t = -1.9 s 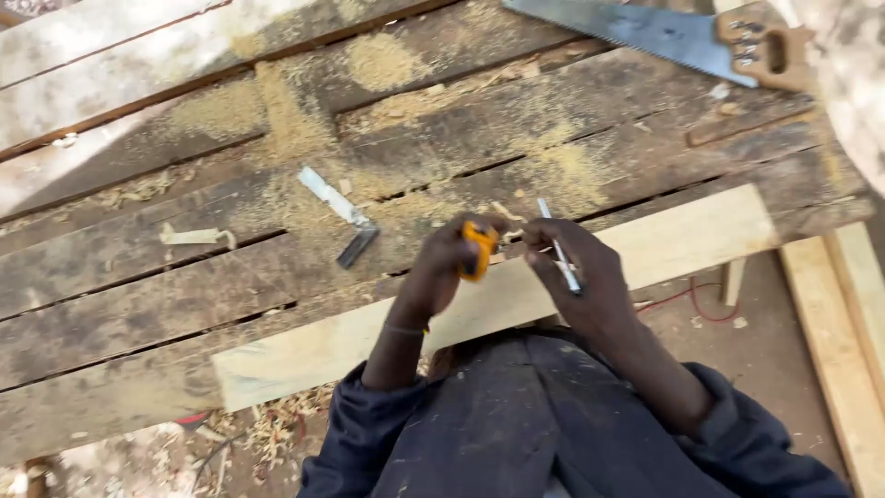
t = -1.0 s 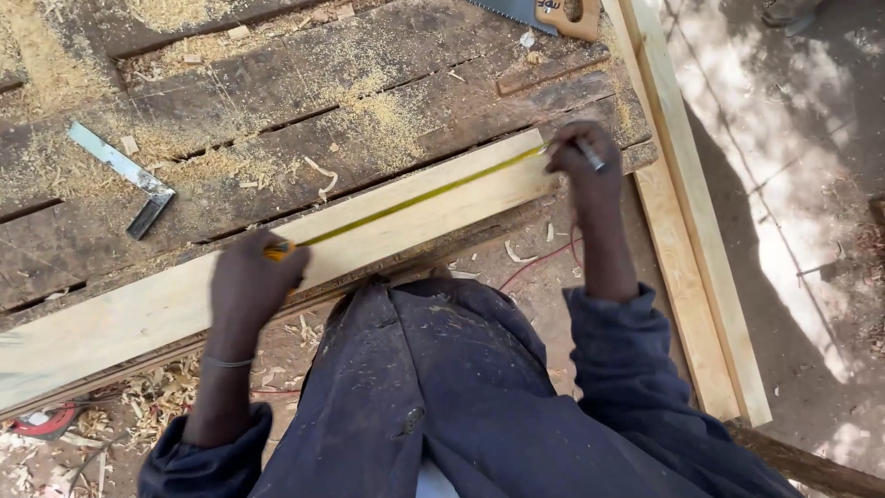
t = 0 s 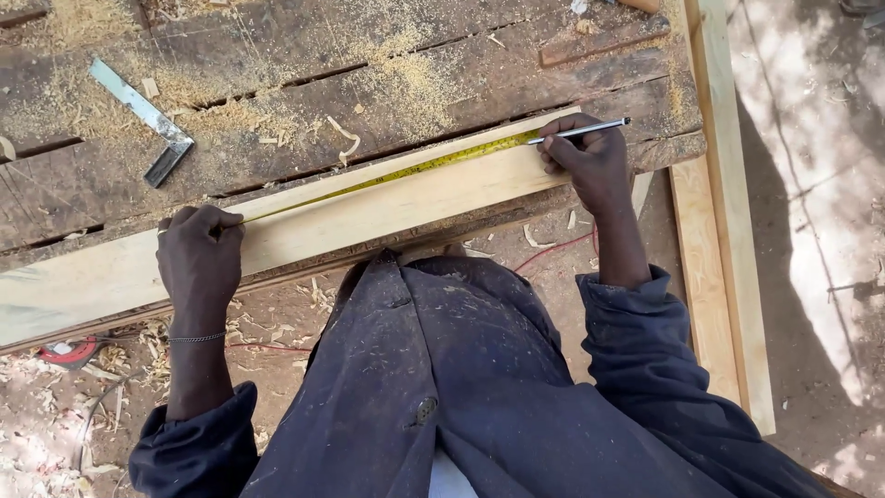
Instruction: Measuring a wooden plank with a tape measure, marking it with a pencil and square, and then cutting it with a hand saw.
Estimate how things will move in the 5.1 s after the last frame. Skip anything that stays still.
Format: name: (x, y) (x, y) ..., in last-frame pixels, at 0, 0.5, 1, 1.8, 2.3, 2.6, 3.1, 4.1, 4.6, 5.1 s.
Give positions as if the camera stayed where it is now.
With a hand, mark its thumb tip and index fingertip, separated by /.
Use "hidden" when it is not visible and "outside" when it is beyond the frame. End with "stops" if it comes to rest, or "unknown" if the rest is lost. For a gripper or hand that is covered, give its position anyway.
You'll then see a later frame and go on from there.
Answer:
yellow tape measure: (221, 230) (221, 231) (219, 231) (219, 230) (219, 229) (218, 231) (220, 233) (212, 232) (162, 256) (98, 298)
silver pen: (579, 131) (573, 132) (573, 132) (590, 121) (595, 113) (586, 139) (554, 137) (551, 138) (554, 137) (561, 136)
left hand: (235, 233)/(239, 226) (235, 232)/(238, 226) (235, 232)/(238, 227) (241, 229)/(239, 225) (238, 227)/(239, 223) (234, 230)/(241, 223) (239, 229)/(239, 221) (234, 229)/(239, 224) (192, 249)/(185, 243) (126, 265)/(123, 267)
right hand: (548, 138)/(543, 137) (544, 141)/(538, 140) (546, 143)/(539, 144) (559, 131)/(554, 131) (571, 124)/(565, 123) (582, 120)/(576, 111) (540, 124)/(529, 132) (534, 128)/(524, 126) (534, 126)/(530, 122) (539, 127)/(533, 125)

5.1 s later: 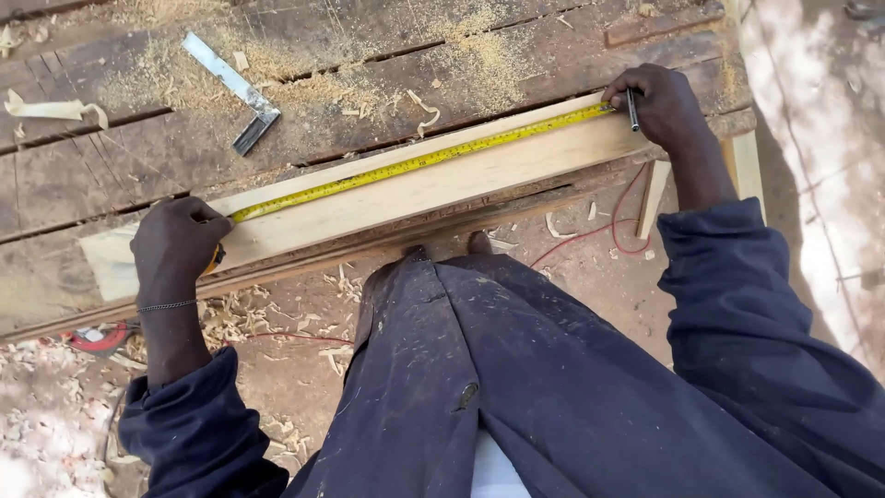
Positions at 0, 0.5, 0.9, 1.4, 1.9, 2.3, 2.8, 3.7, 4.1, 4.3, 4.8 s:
yellow tape measure: (212, 252) (214, 251) (213, 259) (220, 249) (229, 245) (232, 251) (230, 253) (229, 257) (230, 254) (230, 253) (220, 256)
silver pen: (632, 108) (633, 102) (634, 108) (657, 91) (362, 177) (366, 185) (363, 182) (373, 176) (371, 174) (413, 157) (610, 124)
left hand: (224, 227)/(221, 229) (226, 221)/(220, 225) (220, 224)/(213, 226) (222, 220)/(220, 216) (219, 211)/(226, 214) (224, 217)/(229, 210) (220, 218)/(226, 213) (218, 219)/(224, 221) stops
right hand: (611, 100)/(604, 98) (612, 89)/(608, 89) (617, 98)/(608, 91) (634, 67)/(628, 77) (335, 184)/(330, 186) (342, 190)/(332, 191) (344, 191)/(335, 198) (352, 182)/(343, 188) (351, 182)/(343, 189) (390, 163)/(387, 172) (611, 106)/(587, 95)

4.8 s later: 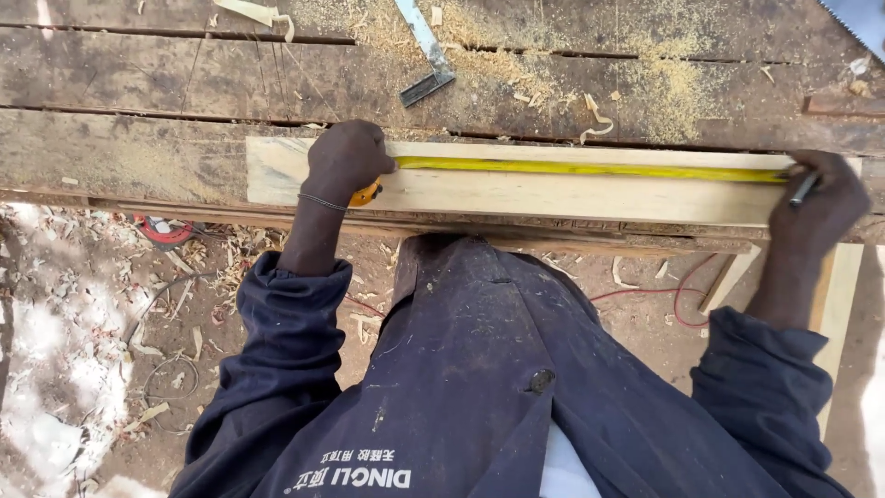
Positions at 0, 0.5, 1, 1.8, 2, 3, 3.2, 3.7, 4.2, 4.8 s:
yellow tape measure: (364, 192) (328, 192) (260, 186) (275, 197) (273, 196) (296, 193) stops
silver pen: (803, 188) (572, 165) (528, 172) (527, 165) (529, 167) (530, 170) (528, 173) (482, 182) stops
left hand: (388, 167)/(379, 163) (363, 169)/(352, 169) (307, 174)/(297, 172) (311, 174)/(296, 173) (313, 171)/(298, 170) (316, 167)/(311, 161) stops
right hand: (812, 171)/(789, 152) (551, 144)/(552, 129) (502, 162)/(500, 161) (506, 156)/(503, 161) (507, 156)/(505, 164) (506, 159)/(503, 158) (508, 158)/(500, 157) (453, 179)/(450, 178) stops

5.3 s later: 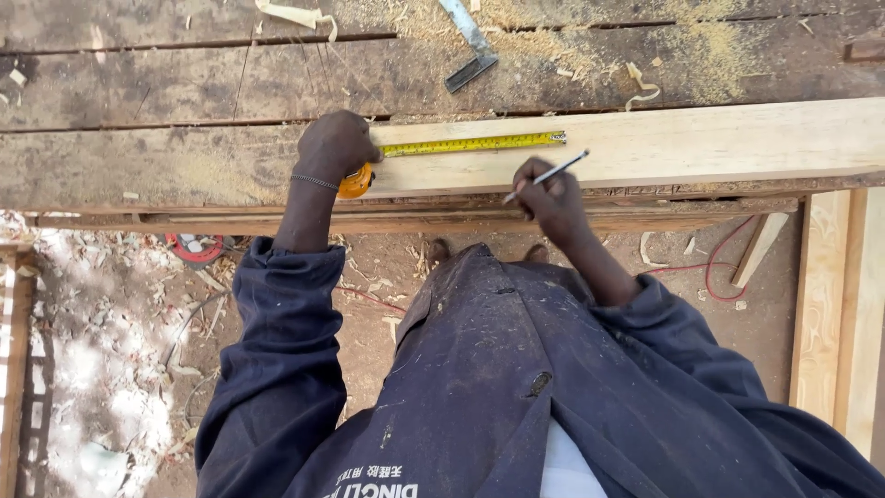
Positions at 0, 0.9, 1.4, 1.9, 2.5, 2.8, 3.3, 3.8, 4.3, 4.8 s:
silver pen: (548, 176) (581, 153) (538, 154) (530, 157) (531, 157) (550, 134) (487, 155) (489, 154) (516, 143) (500, 148)
right hand: (519, 183)/(516, 190) (577, 130)/(579, 103) (524, 139)/(514, 123) (508, 139)/(499, 133) (509, 144)/(499, 130) (525, 128)/(514, 105) (472, 154)/(461, 154) (475, 152)/(466, 155) (506, 136)/(492, 146) (488, 142)/(479, 150)

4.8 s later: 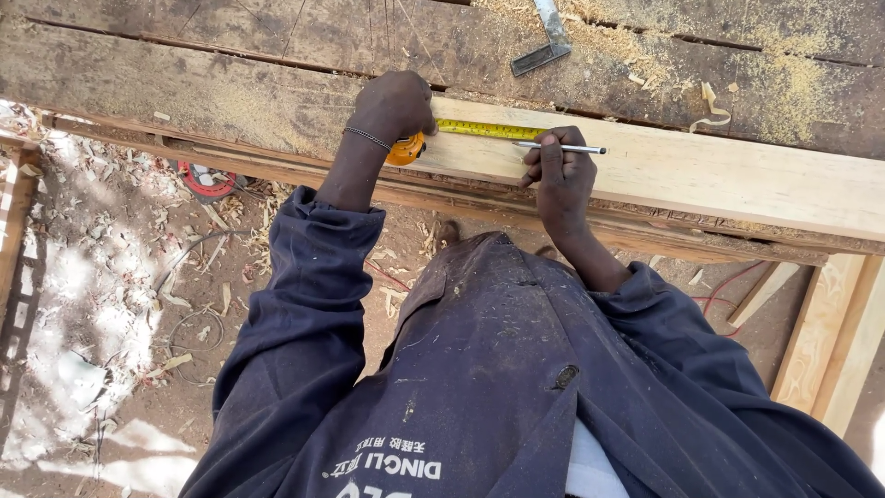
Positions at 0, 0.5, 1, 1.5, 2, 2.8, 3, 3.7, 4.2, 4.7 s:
yellow tape measure: (405, 148) (405, 148) (406, 148) (406, 148) (406, 147) (405, 146) (416, 153) (403, 198) (430, 158) (415, 149)
silver pen: (560, 147) (555, 147) (537, 158) (539, 157) (530, 154) (558, 169) (559, 166) (871, 224) outside (865, 192)
left hand: (435, 133)/(427, 114) (433, 132)/(428, 110) (436, 134)/(426, 114) (435, 132)/(428, 111) (436, 131)/(426, 114) (435, 131)/(427, 117) (458, 143)/(440, 134) (441, 185)/(433, 182) (475, 147)/(460, 150) (451, 127)/(436, 126)
right hand: (549, 137)/(536, 144) (543, 137)/(533, 143) (517, 150)/(513, 151) (518, 150)/(514, 153) (511, 148)/(508, 146) (544, 152)/(534, 177) (536, 160)/(515, 171) (827, 202)/(827, 227) (847, 188)/(839, 201) (813, 187)/(797, 190)

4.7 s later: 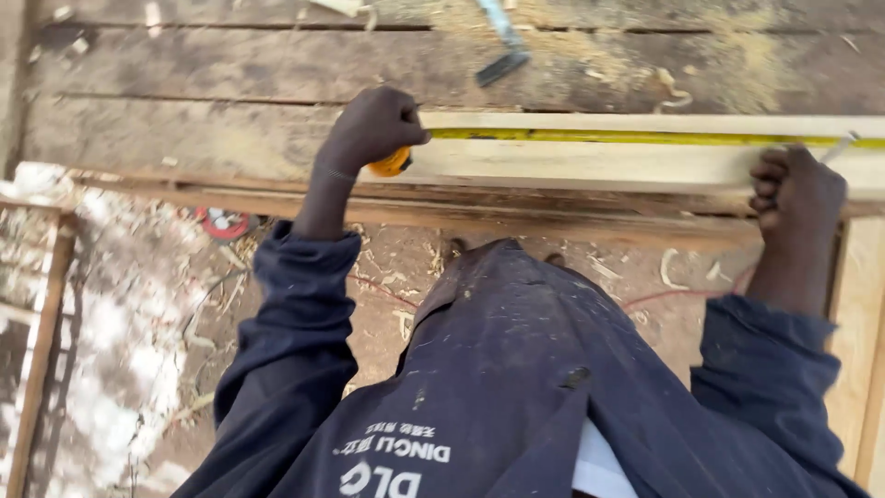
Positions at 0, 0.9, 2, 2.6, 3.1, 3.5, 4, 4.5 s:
silver pen: (834, 151) (749, 170) (741, 170) (741, 169) (747, 165) (747, 165) (745, 168) (744, 171)
left hand: (421, 136)/(406, 137) (400, 139)/(394, 141) (399, 139)/(397, 140) (401, 134)/(398, 136) (401, 132)/(399, 140) (405, 129)/(402, 132) (401, 133)/(399, 135) (398, 133)/(397, 138)
right hand: (783, 152)/(768, 158) (719, 160)/(705, 161) (714, 162)/(703, 162) (720, 158)/(705, 161) (724, 165)/(711, 158) stops

